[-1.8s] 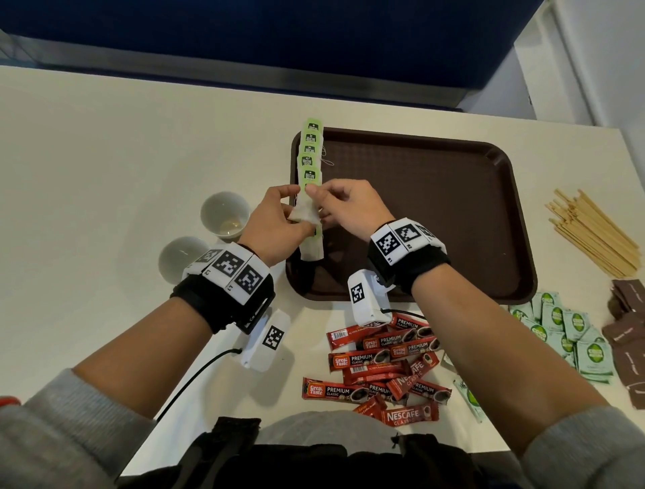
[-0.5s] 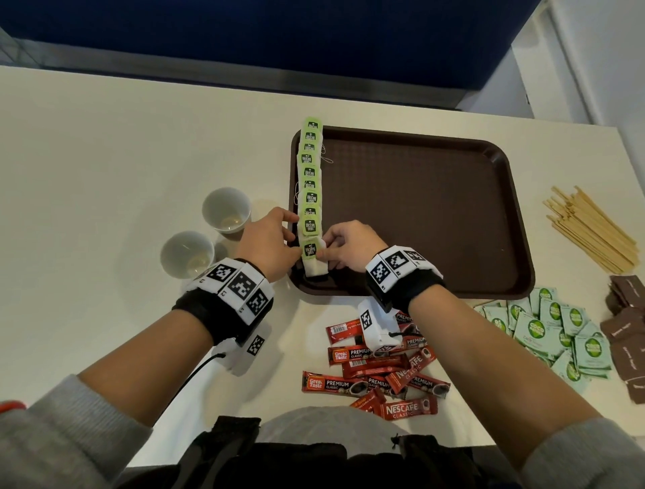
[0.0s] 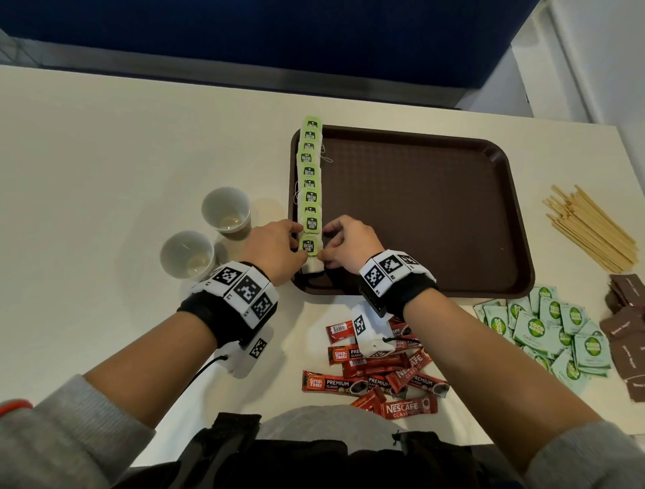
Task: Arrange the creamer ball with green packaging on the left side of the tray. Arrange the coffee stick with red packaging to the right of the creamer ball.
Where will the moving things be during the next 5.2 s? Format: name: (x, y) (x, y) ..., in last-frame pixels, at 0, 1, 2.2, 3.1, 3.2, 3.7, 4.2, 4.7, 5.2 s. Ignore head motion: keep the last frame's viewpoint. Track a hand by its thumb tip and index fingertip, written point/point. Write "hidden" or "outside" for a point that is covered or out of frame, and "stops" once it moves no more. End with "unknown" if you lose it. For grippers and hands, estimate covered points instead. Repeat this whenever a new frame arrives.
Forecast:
bundle of red Premium coffee sticks: (375, 358) (363, 353) (365, 320) (359, 259) (359, 254) (338, 229) (326, 221) (338, 203) (324, 192)
red Premium coffee stick: hidden hidden hidden hidden hidden hidden hidden (367, 191) (365, 205)
left hand: (307, 247)/(301, 220) (351, 381)/(352, 311) (337, 322)/(329, 316) (366, 268)/(354, 251) (367, 266)/(351, 242) (345, 238)/(334, 226) (347, 224)/(335, 209) (366, 193)/(345, 193) (350, 184)/(338, 187)
right hand: (318, 257)/(323, 234) (366, 358)/(356, 306) (381, 324)/(381, 303) (357, 242)/(345, 242) (354, 238)/(340, 240) (330, 221)/(316, 231) (374, 198)/(353, 207) (352, 212)/(355, 235) (348, 219)/(367, 245)

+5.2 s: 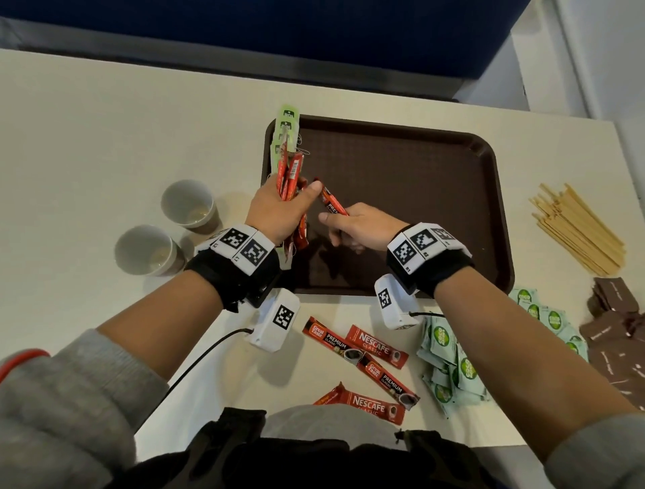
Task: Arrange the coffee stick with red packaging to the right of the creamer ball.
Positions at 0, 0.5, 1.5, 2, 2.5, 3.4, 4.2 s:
bundle of red Premium coffee sticks: (290, 187) (288, 182) (283, 148) (284, 148) (286, 147) (276, 145) (276, 146)
red Premium coffee stick: (334, 202) (329, 195) (331, 155) (325, 138) (322, 135) stops
left hand: (318, 179)/(308, 182) (309, 176)/(306, 189) (302, 140)/(297, 151) (304, 141)/(297, 150) (306, 143)/(299, 154) (306, 134)/(303, 144) (298, 155)/(291, 153)
right hand: (317, 215)/(336, 243) (331, 201)/(337, 203) (343, 161)/(342, 146) (338, 139)/(337, 128) (332, 139)/(332, 122) (312, 175)/(308, 164) (334, 164)/(328, 154)

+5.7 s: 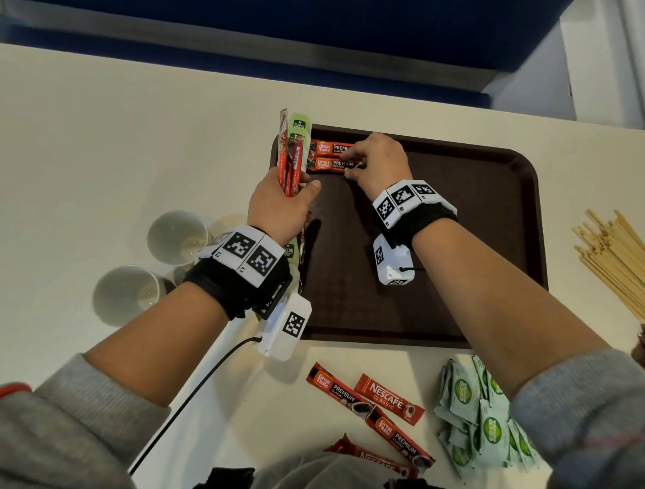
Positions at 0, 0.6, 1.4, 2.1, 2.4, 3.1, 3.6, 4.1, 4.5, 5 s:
bundle of red Premium coffee sticks: (290, 171) (316, 188) (291, 184) (286, 174) (285, 175) (287, 175) (294, 178) (306, 191) (287, 182) (287, 182)
red Premium coffee stick: hidden (322, 167) (342, 162) (341, 190) (337, 184) (336, 180) (337, 187) stops
red Premium coffee stick: hidden hidden hidden hidden hidden hidden hidden (318, 182) (337, 167) (330, 184)
left hand: (315, 174)/(306, 177) (329, 195)/(309, 186) (310, 178)/(306, 200) (308, 173)/(306, 179) (307, 172)/(302, 178) (309, 174)/(304, 179) (315, 177)/(310, 184) (335, 198)/(306, 179) (324, 189)/(303, 174) (307, 177)/(301, 176)
right hand: (345, 168)/(343, 150) (308, 149)/(316, 161) (356, 151)/(360, 147) (350, 184)/(344, 173) (345, 183)/(344, 169) (345, 182)/(341, 169) (331, 159)/(334, 161) (322, 165)/(327, 166) (356, 151)/(356, 135) (340, 174)/(344, 174)

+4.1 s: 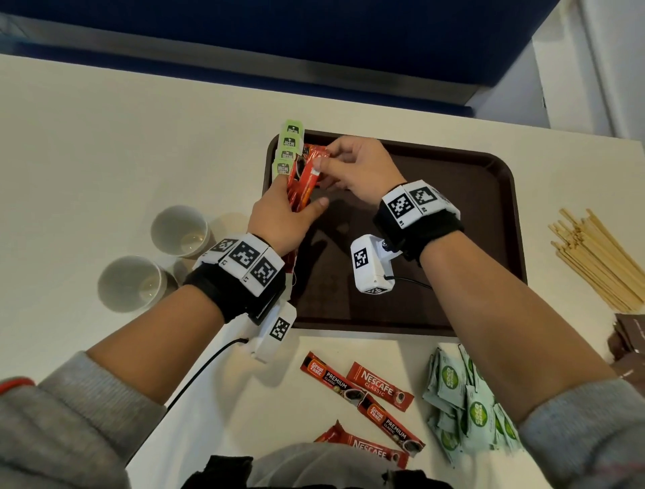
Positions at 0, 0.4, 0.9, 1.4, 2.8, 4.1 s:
bundle of red Premium coffee sticks: (299, 189) (282, 180) (281, 180) (293, 184) (279, 180) (276, 177)
red Premium coffee stick: (310, 179) (328, 167) (321, 182) (330, 200) (332, 200) (321, 196)
left hand: (326, 194)/(299, 178) (316, 185)/(296, 172) (300, 175)/(295, 175) (318, 188)/(313, 191) (300, 179)/(298, 190) (297, 173)/(292, 176)
right hand: (314, 163)/(318, 164) (345, 151)/(345, 137) (330, 172)/(334, 173) (324, 198)/(325, 186) (342, 203)/(347, 187) (299, 226)/(303, 218)

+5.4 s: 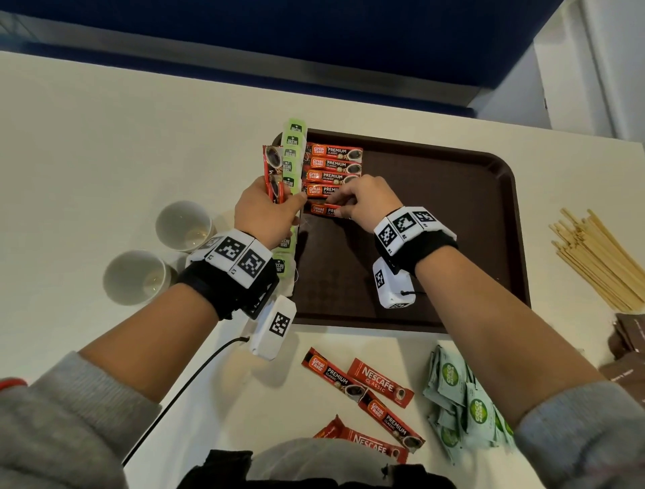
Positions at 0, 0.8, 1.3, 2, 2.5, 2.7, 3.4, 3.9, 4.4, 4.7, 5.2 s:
bundle of red Premium coffee sticks: (274, 176) (279, 177) (295, 184) hidden hidden hidden hidden hidden hidden hidden hidden
red Premium coffee stick: hidden hidden hidden (322, 207) (332, 221) stops
red Premium coffee stick: hidden hidden hidden (284, 201) (274, 202) (276, 202) (276, 203) (283, 205) (306, 212) (324, 197) (333, 235)
left hand: (303, 186)/(293, 186) (298, 179)/(295, 180) (307, 186)/(307, 193) (318, 207)/(313, 197) (307, 200)/(298, 189) (310, 202)/(301, 195) (310, 201)/(300, 197) (318, 217)/(311, 203) (333, 240)/(306, 185) (316, 210)/(304, 190) (312, 224)/(312, 206)
right hand: (337, 211)/(329, 197) (336, 213)/(329, 193) (323, 181)/(326, 178) (330, 210)/(327, 198) (342, 226)/(340, 213) (340, 225)/(341, 208) (334, 226)/(331, 207) (323, 205)/(324, 192) (309, 219)/(308, 207) (337, 194)/(339, 180) (345, 234)/(338, 223)

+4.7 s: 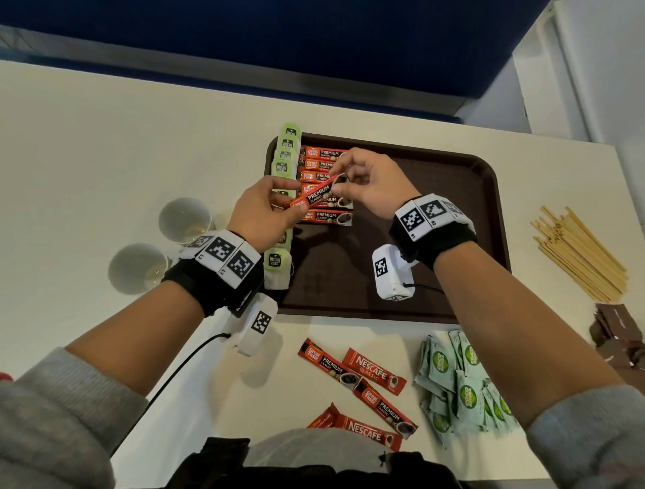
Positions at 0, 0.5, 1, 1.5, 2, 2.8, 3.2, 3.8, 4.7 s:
red Premium coffee stick: (317, 193) (327, 229) (327, 234) (325, 232) (325, 229) (324, 244) (324, 244) (324, 244) hidden
bunch of red Nescafe and Premium sticks: (357, 386) (357, 386) (357, 386) (357, 386) (357, 386) (361, 399) (353, 386) (363, 353) (312, 242)
left hand: (311, 205)/(299, 187) (307, 219)/(307, 203) (316, 242)/(316, 223) (317, 250)/(314, 225) (315, 248)/(313, 225) (332, 445)/(342, 354) (317, 416)/(320, 366) (319, 366)/(307, 354) (328, 259)/(321, 239)
right hand: (330, 190)/(331, 177) (338, 229)/(331, 219) (336, 234)/(334, 219) (332, 238)/(327, 222) (329, 235)/(328, 219) (362, 433)/(366, 344) (363, 433)/(366, 363) (360, 384)/(374, 363) (301, 251)/(304, 234)

